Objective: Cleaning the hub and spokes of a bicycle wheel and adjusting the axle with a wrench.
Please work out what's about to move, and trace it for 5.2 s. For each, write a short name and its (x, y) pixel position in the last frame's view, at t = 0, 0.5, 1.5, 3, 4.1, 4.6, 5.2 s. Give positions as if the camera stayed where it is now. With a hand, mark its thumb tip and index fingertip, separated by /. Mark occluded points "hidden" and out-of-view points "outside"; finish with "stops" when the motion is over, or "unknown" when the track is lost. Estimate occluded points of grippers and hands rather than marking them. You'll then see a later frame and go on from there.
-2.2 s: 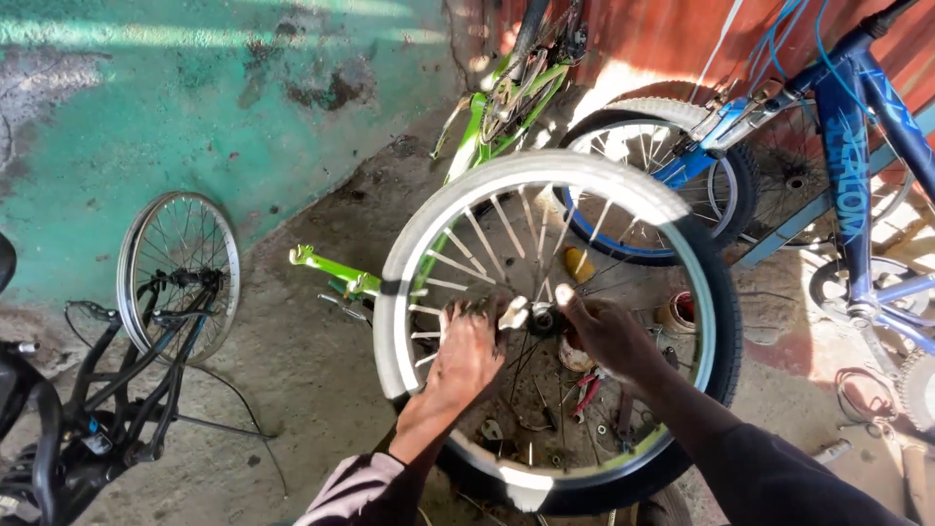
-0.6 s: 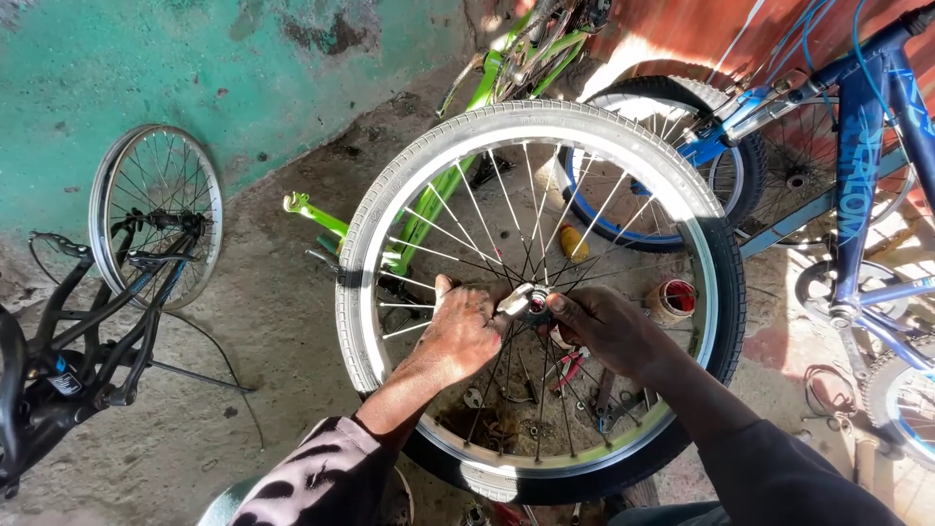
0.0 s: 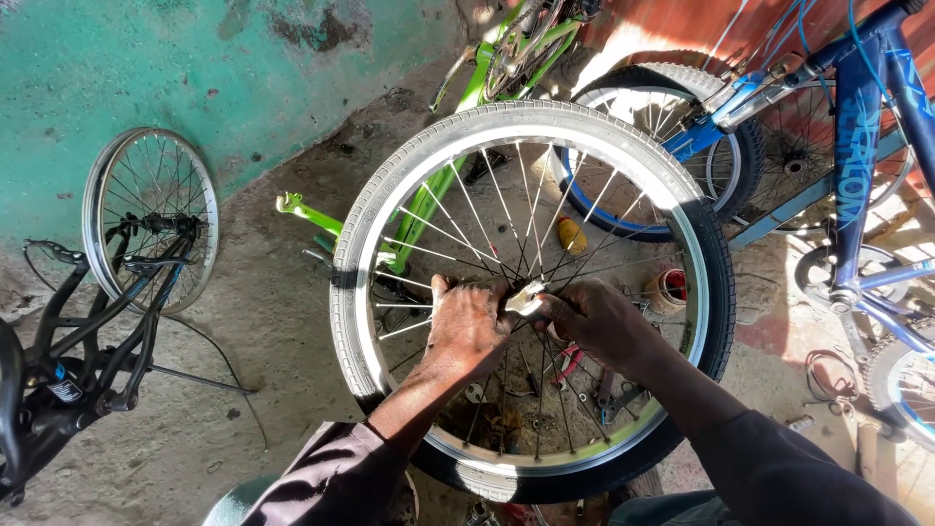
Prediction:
bicycle wheel with black tyre and silver rim: (532, 302) (540, 319) (533, 324) (512, 352) (529, 295) (522, 294) (532, 295)
silver combination wrench: (522, 300) (516, 302) (519, 313) (587, 264) (599, 321) stops
left hand: (502, 310)/(498, 315) (509, 320)/(496, 295) (520, 319)/(508, 320) (543, 350)/(474, 306) (530, 301)/(517, 295) (529, 302)/(512, 298) (536, 308)/(521, 303)
right hand: (535, 296)/(563, 342) (540, 304)/(561, 342) (541, 315)/(547, 356) (668, 257)/(647, 239) (640, 389)/(637, 351) (645, 384)/(641, 348) (641, 383)/(633, 347)

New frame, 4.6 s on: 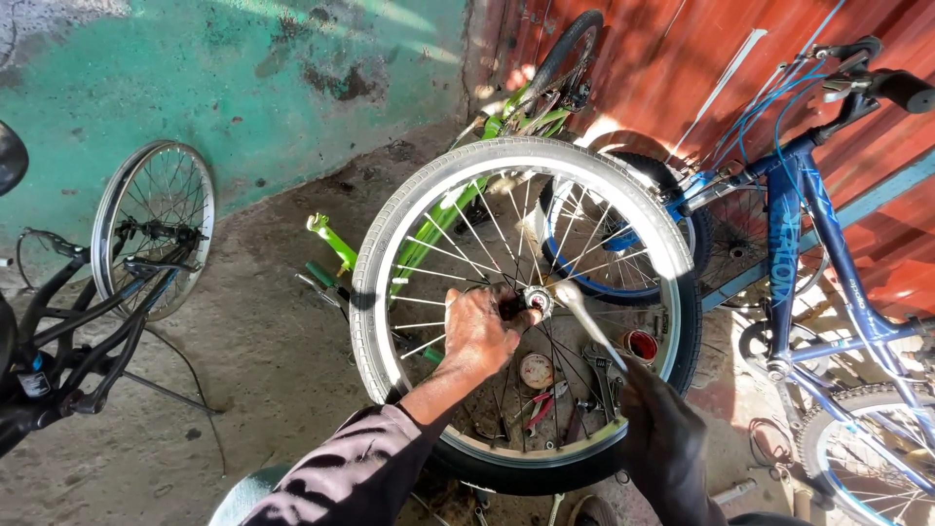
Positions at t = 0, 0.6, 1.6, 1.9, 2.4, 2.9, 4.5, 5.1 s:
bicycle wheel with black tyre and silver rim: (526, 313) (537, 313) (536, 315) (535, 317) (534, 317) (533, 316) (515, 318) (474, 275)
silver combination wrench: (595, 332) (590, 335) (596, 331) (592, 335) (602, 329) (596, 330) hidden (521, 356)
left hand: (532, 319)/(516, 316) (538, 325)/(524, 320) (534, 326)/(526, 317) (538, 325)/(528, 319) (533, 325)/(526, 318) (533, 322)/(527, 318) (482, 323)/(470, 310) (460, 298)/(432, 282)
right hand: (630, 391)/(627, 360) (626, 390)/(620, 359) (631, 389)/(624, 362) (625, 389)/(620, 364) (638, 387)/(634, 362) (630, 387)/(624, 364) (504, 319)/(514, 317) (438, 303)/(452, 284)

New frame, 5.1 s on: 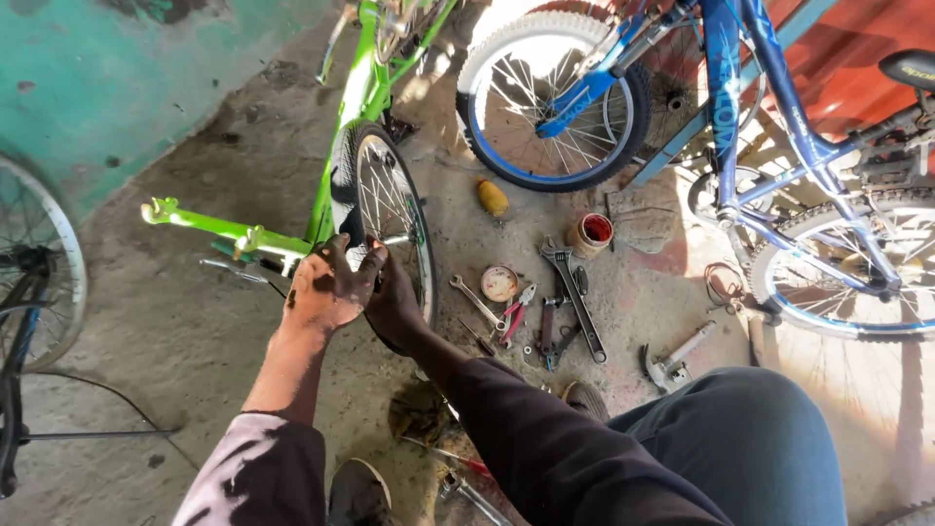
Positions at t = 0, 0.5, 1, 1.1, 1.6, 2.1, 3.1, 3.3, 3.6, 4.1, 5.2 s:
bicycle wheel with black tyre and silver rim: (384, 234) (379, 225) (379, 225) (379, 225) (379, 225) (379, 225) (382, 213) (379, 220) (382, 206) (368, 203) (330, 205)
dirty yellow-brown rag: (419, 409) (419, 409) (461, 366) (477, 330) (374, 279) (448, 294) (556, 306) (556, 306) (556, 306) (556, 306) (536, 316)
metal wheel axle: hidden hidden hidden hidden hidden hidden hidden (505, 275) (502, 262) hidden (407, 284)
round grease jar lid: (500, 283) (500, 283) (500, 283) (500, 283) (500, 283) (500, 283) (494, 287) (490, 297) (474, 324) stops
left hand: (383, 254)/(345, 242) (461, 361)/(433, 344) (431, 338)/(412, 324) (436, 331)/(414, 308) (353, 272)/(351, 265) (408, 274)/(396, 296) (427, 331)/(384, 295) (430, 360)/(390, 324) (429, 359)/(387, 329) (372, 294)/(308, 268) (373, 307)/(389, 286)
right hand: (356, 273)/(366, 242) (525, 335)/(525, 327) (476, 346)/(474, 346) (488, 306)/(484, 306) (371, 315)/(378, 272) (460, 313)/(467, 317) (503, 295)/(509, 283) (506, 301)/(506, 303) (505, 275)/(511, 276) (482, 228)/(480, 235) (551, 306)/(560, 305)

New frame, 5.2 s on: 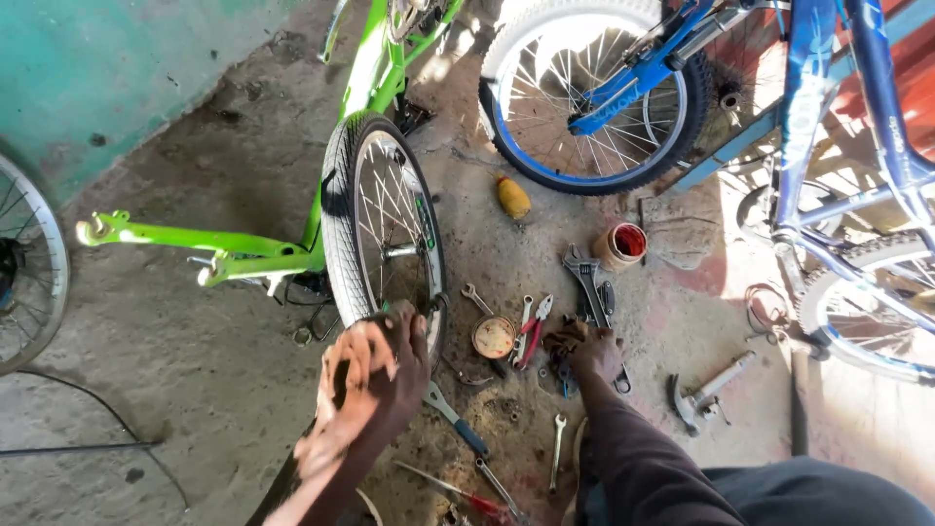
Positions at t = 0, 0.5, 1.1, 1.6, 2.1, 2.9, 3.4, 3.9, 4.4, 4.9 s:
dirty yellow-brown rag: (567, 345) (574, 304) (556, 356) (447, 454) (463, 405) (454, 491) (452, 422) (433, 445) (422, 482) (486, 399)
metal wheel axle: (434, 313) (425, 274) (428, 255) (418, 271) (400, 265) (331, 242) (316, 244) (326, 240) (326, 241) (434, 259)
left hand: (394, 339)/(415, 318) (427, 317)/(431, 301) (447, 303)/(446, 290) (445, 320)/(445, 302) (435, 314)/(431, 322) (361, 288)/(360, 282) (356, 285)/(355, 289) (369, 279)/(368, 292) (367, 278)/(374, 286) (430, 313)/(449, 293)
right hand: (583, 333)/(593, 332) (598, 284)/(604, 287) (677, 161)/(630, 174) (527, 265)/(518, 270) (512, 303)/(498, 306) (475, 400)/(431, 358) (489, 397)/(452, 299) (483, 352)/(459, 343) (456, 365)/(443, 345) (490, 299)/(467, 290)

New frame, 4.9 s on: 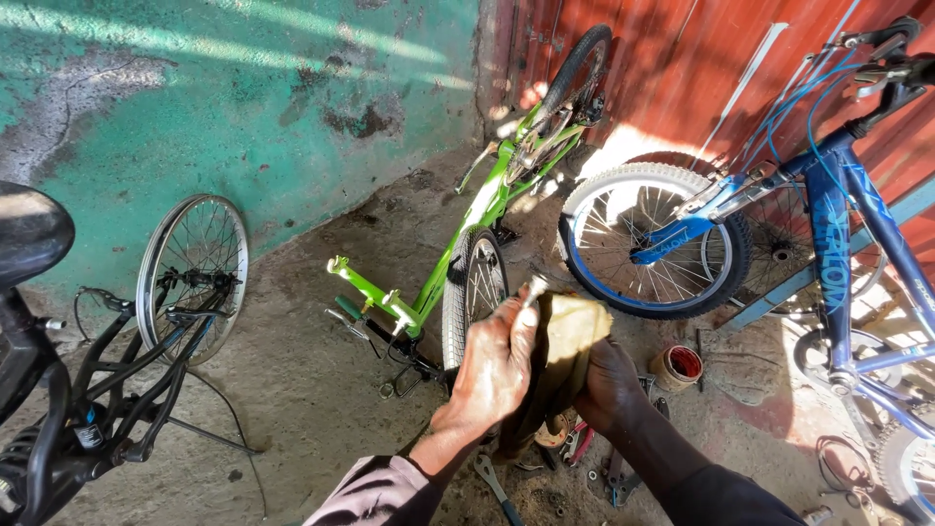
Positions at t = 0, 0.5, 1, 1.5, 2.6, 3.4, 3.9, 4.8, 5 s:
dirty yellow-brown rag: (558, 362) (574, 351) (575, 357) (554, 364) (611, 317) (556, 383) (560, 388) (551, 416) (545, 415)
metal wheel axle: (530, 297) (561, 323) (568, 311) (573, 323) (617, 300) (547, 333) (537, 319) (537, 329) (531, 327)
left hand: (531, 314)/(538, 314) (569, 345)/(545, 344) (526, 330)/(550, 335) (532, 303)/(540, 320) (599, 379)/(608, 355) (524, 305)/(530, 339) (512, 302)/(519, 337) (531, 315)/(526, 348) (525, 300)/(516, 351)
right hand: (560, 328)/(546, 321) (590, 315)/(573, 307) (591, 318)/(577, 294) (589, 317)/(573, 292) (631, 291)/(600, 289) (583, 323)/(577, 330) (568, 320)/(562, 324) (544, 335)/(547, 337) (534, 348)/(538, 338)

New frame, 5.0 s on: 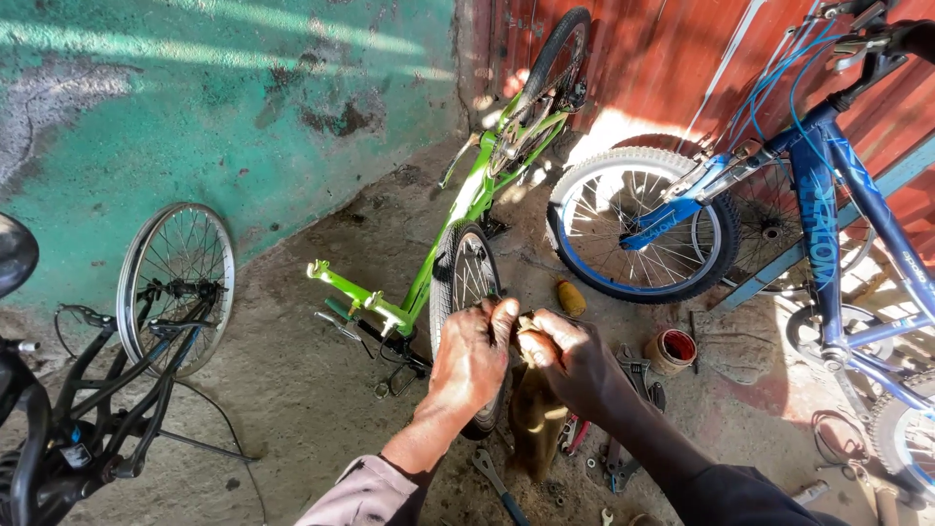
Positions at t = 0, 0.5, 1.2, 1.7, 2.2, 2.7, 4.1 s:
dirty yellow-brown rag: (536, 409) (548, 388) (533, 400) (530, 415) (552, 375) (566, 358) (569, 393)
metal wheel axle: (519, 321) (486, 308) (511, 322) (514, 316) (503, 288) (527, 312) (545, 323)
left hand: (510, 295)/(504, 347) (448, 268)/(456, 290) (498, 289)/(501, 316) (489, 286)/(511, 306) (502, 309)/(521, 332) (510, 315)/(529, 341) (542, 332)/(525, 346)
right hand: (523, 342)/(527, 332) (568, 326)/(557, 344) (538, 334)/(541, 350) (545, 330)/(537, 346) (563, 309)/(553, 316) (577, 291)/(577, 297) (595, 287)/(589, 282)

